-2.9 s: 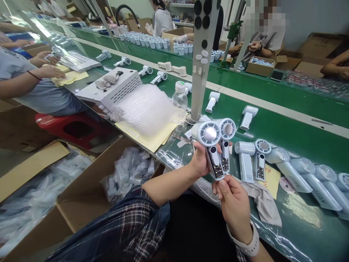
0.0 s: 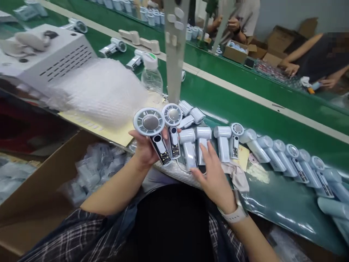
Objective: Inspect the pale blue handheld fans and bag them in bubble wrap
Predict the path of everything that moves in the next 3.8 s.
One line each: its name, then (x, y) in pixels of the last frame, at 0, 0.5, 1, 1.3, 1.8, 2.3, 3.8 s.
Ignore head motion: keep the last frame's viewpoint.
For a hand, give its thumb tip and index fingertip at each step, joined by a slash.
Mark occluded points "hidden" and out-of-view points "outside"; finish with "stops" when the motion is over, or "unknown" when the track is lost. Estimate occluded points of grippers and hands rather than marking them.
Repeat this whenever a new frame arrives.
pale blue handheld fan: (154, 134) (217, 162) (204, 183) (208, 165) (208, 167) (210, 159) (210, 167)
pale blue handheld fan: (173, 128) (228, 166) (217, 189) (221, 176) (217, 179) (226, 166) (219, 161)
off-white wiping cloth: (239, 177) (269, 164) (240, 173) (252, 146) (237, 164) (252, 172) (260, 183)
left hand: (80, 122)/(123, 143) (167, 146)/(178, 173) (184, 163)/(179, 186) (166, 144)/(173, 178) (164, 151)/(171, 180) (163, 140)/(176, 172) (183, 164)/(182, 184)
right hand: (159, 167)/(166, 149) (227, 165)/(224, 164) (185, 176)/(177, 161) (218, 145)/(209, 149) (184, 165)/(184, 150) (208, 167)/(222, 154) (177, 176)/(182, 182)

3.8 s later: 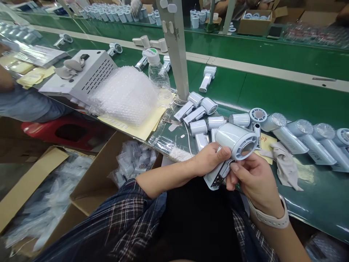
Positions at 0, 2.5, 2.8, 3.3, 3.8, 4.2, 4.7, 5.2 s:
pale blue handheld fan: (228, 153) (237, 147) (231, 150) (237, 158) (235, 146) (232, 135) (237, 143) (228, 138)
pale blue handheld fan: (241, 146) (262, 154) (265, 159) (279, 167) (312, 157) (272, 148) (271, 152) (265, 158)
left hand: (191, 150)/(196, 173) (174, 126)/(188, 155) (178, 117)/(185, 149) (188, 122)/(196, 157) unknown
right hand: (188, 164)/(195, 172) (282, 233)/(274, 218) (291, 245)/(289, 230) (305, 257)/(296, 238) (207, 165)/(209, 157) (214, 161)/(210, 151) (214, 164)/(209, 155) (216, 165)/(210, 158)

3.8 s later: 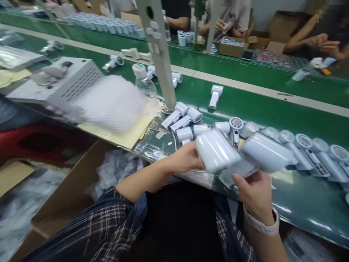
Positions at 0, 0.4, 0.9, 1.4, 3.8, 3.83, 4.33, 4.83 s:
pale blue handheld fan: (203, 150) (200, 141) (206, 148) (200, 144) (203, 142) (204, 141) (211, 142) (210, 146)
pale blue handheld fan: (257, 156) (231, 151) (232, 154) (229, 159) (264, 149) (265, 149) (236, 151) (241, 158)
right hand: (186, 169)/(188, 161) (191, 164)/(188, 155) (191, 167)/(188, 159) (193, 168)/(189, 162) unknown

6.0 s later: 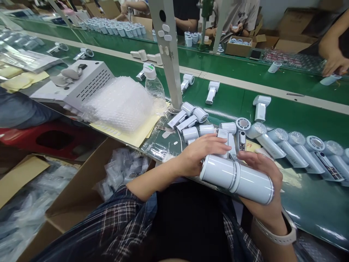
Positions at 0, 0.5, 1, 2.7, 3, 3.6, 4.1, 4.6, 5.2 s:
pale blue handheld fan: (219, 166) (220, 172) (222, 180) hidden hidden hidden hidden hidden hidden
pale blue handheld fan: (252, 182) (272, 174) (291, 167) hidden hidden hidden hidden hidden hidden
pale blue handheld fan: (261, 107) (261, 107) (261, 107) (236, 78) (221, 103) (205, 119) (199, 113) (194, 115) (199, 118)
pale blue handheld fan: (212, 91) (212, 91) (212, 91) (223, 80) (206, 114) (193, 122) (189, 121) (181, 121) (186, 129)
white charging cable: (181, 142) (181, 142) (181, 142) (181, 142) (181, 142) (205, 164) (189, 157) (191, 155) (198, 156)

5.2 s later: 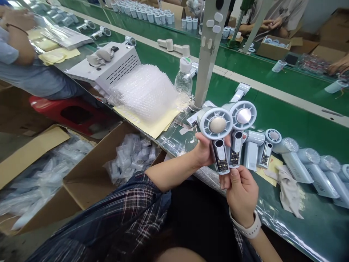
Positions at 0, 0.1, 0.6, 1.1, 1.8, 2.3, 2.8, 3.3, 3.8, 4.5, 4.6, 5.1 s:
pale blue handheld fan: (239, 131) (241, 131) (251, 151) (267, 165) (264, 163) (265, 163) (264, 165) (261, 170) (263, 166) (263, 164) (265, 164) (263, 159)
pale blue handheld fan: (218, 138) (219, 140) (226, 155) (232, 160) (240, 167) (241, 169) (239, 169) (235, 170) (233, 172) (234, 168) (236, 168) (236, 165)
white charging cable: (232, 172) (232, 173) (216, 158) (203, 146) stops
left hand: (155, 135)/(186, 149) (155, 137)/(186, 150) (165, 141)/(192, 159) unknown
right hand: (193, 168)/(189, 179) (194, 169)/(189, 178) (222, 162)/(237, 148) (212, 169)/(224, 161) (213, 165)/(221, 153) (208, 167)/(221, 161) (207, 168)/(219, 163) (207, 170)/(215, 159) (203, 169)/(216, 166) (204, 168)/(214, 160) (204, 169)/(215, 159) (206, 166)/(218, 159)

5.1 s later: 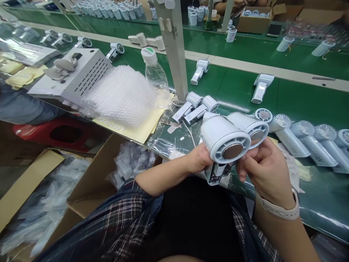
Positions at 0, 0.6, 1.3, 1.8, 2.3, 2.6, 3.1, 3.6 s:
pale blue handheld fan: (248, 137) (237, 131) (237, 130) (238, 131) (237, 134) (237, 137) (229, 141) (233, 143)
pale blue handheld fan: (222, 149) (214, 143) (216, 148) (216, 146) (214, 147) (214, 148) (207, 145) (211, 149)
left hand: (156, 159)/(185, 166) (160, 152)/(178, 157) (169, 169)/(185, 163) (171, 162)/(184, 157) (159, 157)/(175, 161) (157, 152)/(182, 161) (144, 136)/(176, 156) (149, 145)/(177, 161)
right hand: (192, 156)/(206, 145) (193, 151)/(200, 149) (194, 152)/(194, 155) (191, 152)/(194, 151) (194, 153)/(196, 154) (194, 152)/(196, 152) (200, 155)/(202, 162) (195, 156)/(192, 158)

